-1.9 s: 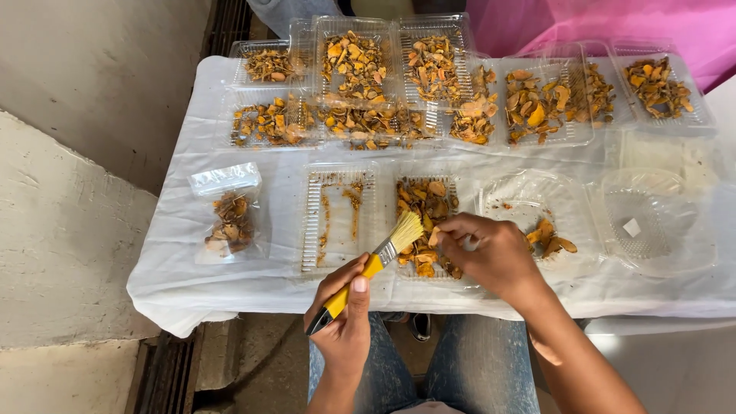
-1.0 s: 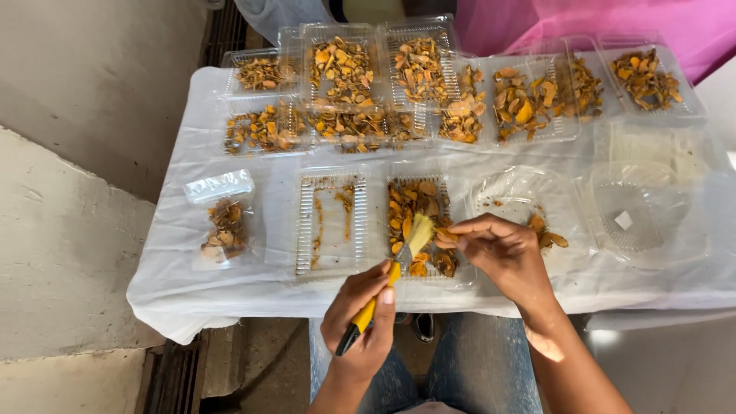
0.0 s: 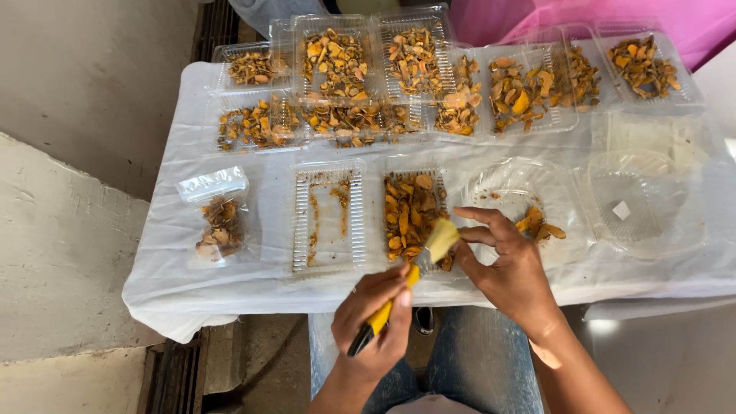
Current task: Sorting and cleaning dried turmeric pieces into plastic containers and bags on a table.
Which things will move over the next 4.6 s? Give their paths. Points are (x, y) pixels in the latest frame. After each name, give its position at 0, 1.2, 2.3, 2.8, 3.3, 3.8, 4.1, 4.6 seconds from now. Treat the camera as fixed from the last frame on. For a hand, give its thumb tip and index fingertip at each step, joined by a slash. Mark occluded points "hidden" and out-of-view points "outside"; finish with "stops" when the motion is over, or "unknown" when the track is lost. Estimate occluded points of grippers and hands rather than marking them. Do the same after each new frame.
yellow-handled paintbrush: (406, 283) (353, 267) (366, 273) (328, 269) (336, 267) (379, 276) (380, 278) (361, 267)
small dried turmeric slice: hidden (421, 230) (514, 205) (496, 201) stops
long yellow turmeric slice: hidden hidden hidden hidden hidden (430, 229) (430, 220) (507, 233)
left hand: (409, 294)/(406, 284) (352, 287)/(347, 269) (372, 291)/(366, 278) (328, 287)/(322, 272) (335, 285)/(325, 270) (388, 289)/(378, 279) (386, 292)/(379, 282) (366, 283)/(358, 271)
right hand: (454, 248)/(455, 212) (425, 236)/(423, 228) (515, 216)/(519, 204) (405, 240)/(410, 231) (411, 227)/(408, 218) (444, 234)/(438, 219) (445, 230)/(440, 213) (519, 230)/(513, 212)

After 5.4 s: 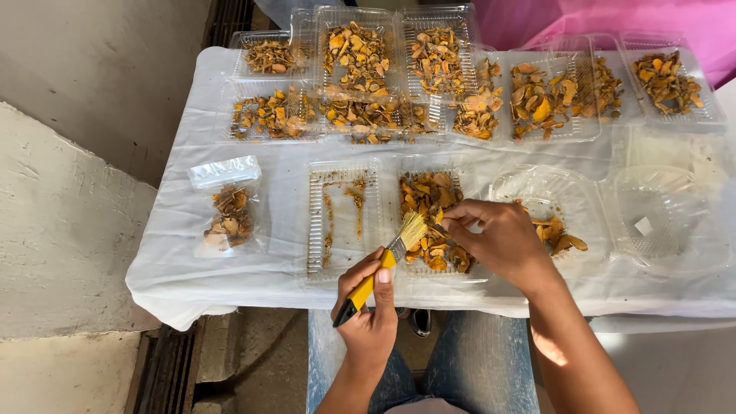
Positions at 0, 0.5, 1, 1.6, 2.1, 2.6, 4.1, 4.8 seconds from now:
yellow-handled paintbrush: (384, 263) (408, 280) (388, 269) (378, 268) (377, 272) (405, 290) (381, 274) (384, 270)
thin dried turmeric slice: (439, 216) (455, 217) (540, 232) hidden hidden hidden hidden hidden
small dried turmeric slice: hidden hidden hidden hidden hidden (446, 222) (452, 229) (522, 227)
left hand: (387, 279)/(378, 263) (410, 299)/(401, 285) (391, 282)/(384, 268) (381, 282)/(372, 268) (380, 286)/(371, 272) (409, 306)/(401, 292) (375, 295)/(365, 283) (386, 285)/(378, 270)
right hand: (446, 225)/(440, 219) (457, 235)/(454, 221) (550, 236)/(551, 233) (444, 247)/(445, 245) (442, 247)/(441, 251) (452, 237)/(451, 230) (461, 243)/(455, 222) (523, 253)/(529, 230)

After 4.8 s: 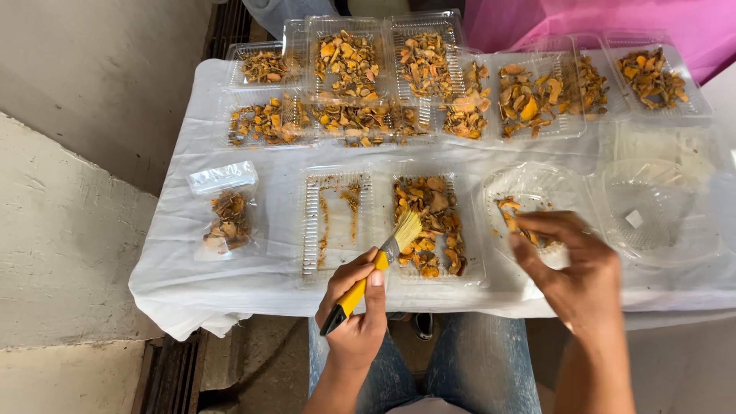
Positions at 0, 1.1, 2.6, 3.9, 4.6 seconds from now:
yellow-handled paintbrush: (377, 266) (401, 278) (360, 263) (388, 266) (411, 270)
left hand: (379, 280)/(372, 266) (401, 293)/(397, 281) (361, 276)/(353, 266) (396, 279)/(388, 265) (416, 281)/(411, 268)
right hand: (513, 246)/(518, 223) (449, 234)/(449, 226) (449, 203)/(450, 204) (454, 221)/(454, 211) (453, 223)/(452, 209)

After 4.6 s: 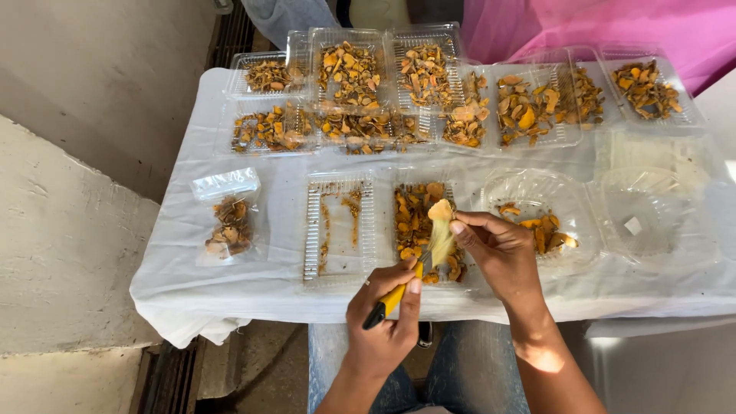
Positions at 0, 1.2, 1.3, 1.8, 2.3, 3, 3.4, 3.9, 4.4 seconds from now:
yellow-handled paintbrush: (413, 276) (358, 272) (363, 273) (406, 284) (378, 276) (411, 289) (407, 288) (396, 280) (367, 272)
broad pale turmeric slice: (440, 212) (504, 216) stops
thin turmeric sliver: hidden hidden (427, 227) (451, 236) hidden hidden hidden hidden hidden
small brownish turmeric piece: hidden hidden hidden hidden hidden (448, 240) (446, 243) (479, 229) hidden
left hand: (417, 287)/(412, 274) (362, 285)/(355, 274) (365, 287)/(359, 274) (412, 296)/(405, 284) (381, 291)/(374, 279) (416, 306)/(407, 292) (409, 304)/(403, 292) (403, 292)/(397, 281) (371, 286)/(364, 275)
right hand: (454, 230)/(453, 216) (435, 226)/(436, 228) (439, 231)/(439, 226) (462, 243)/(464, 238) (470, 263)/(465, 251) (447, 251)/(450, 240) (446, 254)/(447, 243) (482, 249)/(487, 239) (446, 252)/(436, 244)

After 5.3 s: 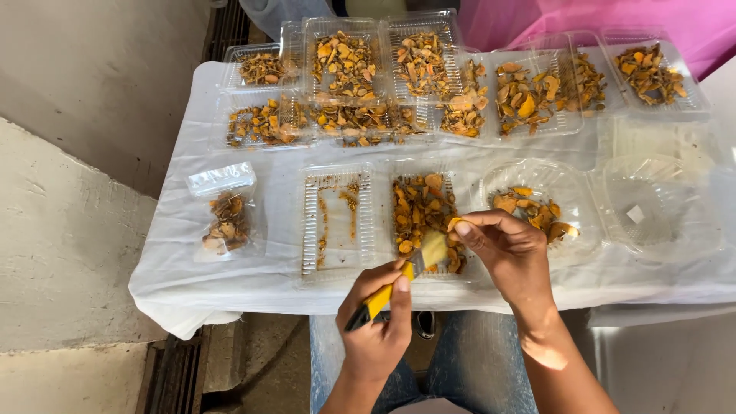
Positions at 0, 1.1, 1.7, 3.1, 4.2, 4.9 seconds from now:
yellow-handled paintbrush: (400, 276) (383, 265) (394, 282) (381, 270) (412, 271) (380, 260)
left hand: (406, 287)/(400, 274) (385, 277)/(379, 265) (394, 300)/(387, 287) (383, 284)/(378, 270) (415, 287)/(410, 273) (385, 274)/(377, 262)
right hand: (459, 232)/(458, 221) (456, 252)/(462, 256) (456, 239)/(453, 228) (449, 249)/(460, 257) (463, 220)/(461, 206) (472, 264)/(472, 244)

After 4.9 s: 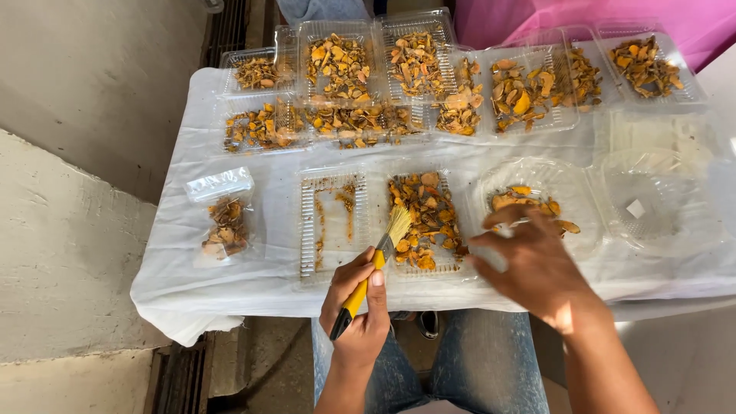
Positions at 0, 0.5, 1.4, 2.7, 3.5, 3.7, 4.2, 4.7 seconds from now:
yellow-handled paintbrush: (375, 265) (395, 289) (372, 263) (403, 273) (373, 271) (383, 279) (387, 266) (358, 278)
pale dried turmeric slice: hidden hidden hidden hidden hidden (444, 225) (479, 214) hidden
left hand: (381, 278)/(372, 267) (393, 311)/(386, 296) (375, 278)/(367, 267) (409, 287)/(403, 276) (377, 285)/(371, 274) (385, 297)/(374, 284) (390, 279)/(384, 266) (357, 293)/(348, 282)
right hand: (469, 265)/(469, 244) (460, 239)/(453, 226) (500, 228)/(508, 211) (464, 232)/(466, 220) (454, 229)/(451, 228) (451, 236)/(445, 222) (482, 231)/(480, 219) (449, 231)/(463, 229)

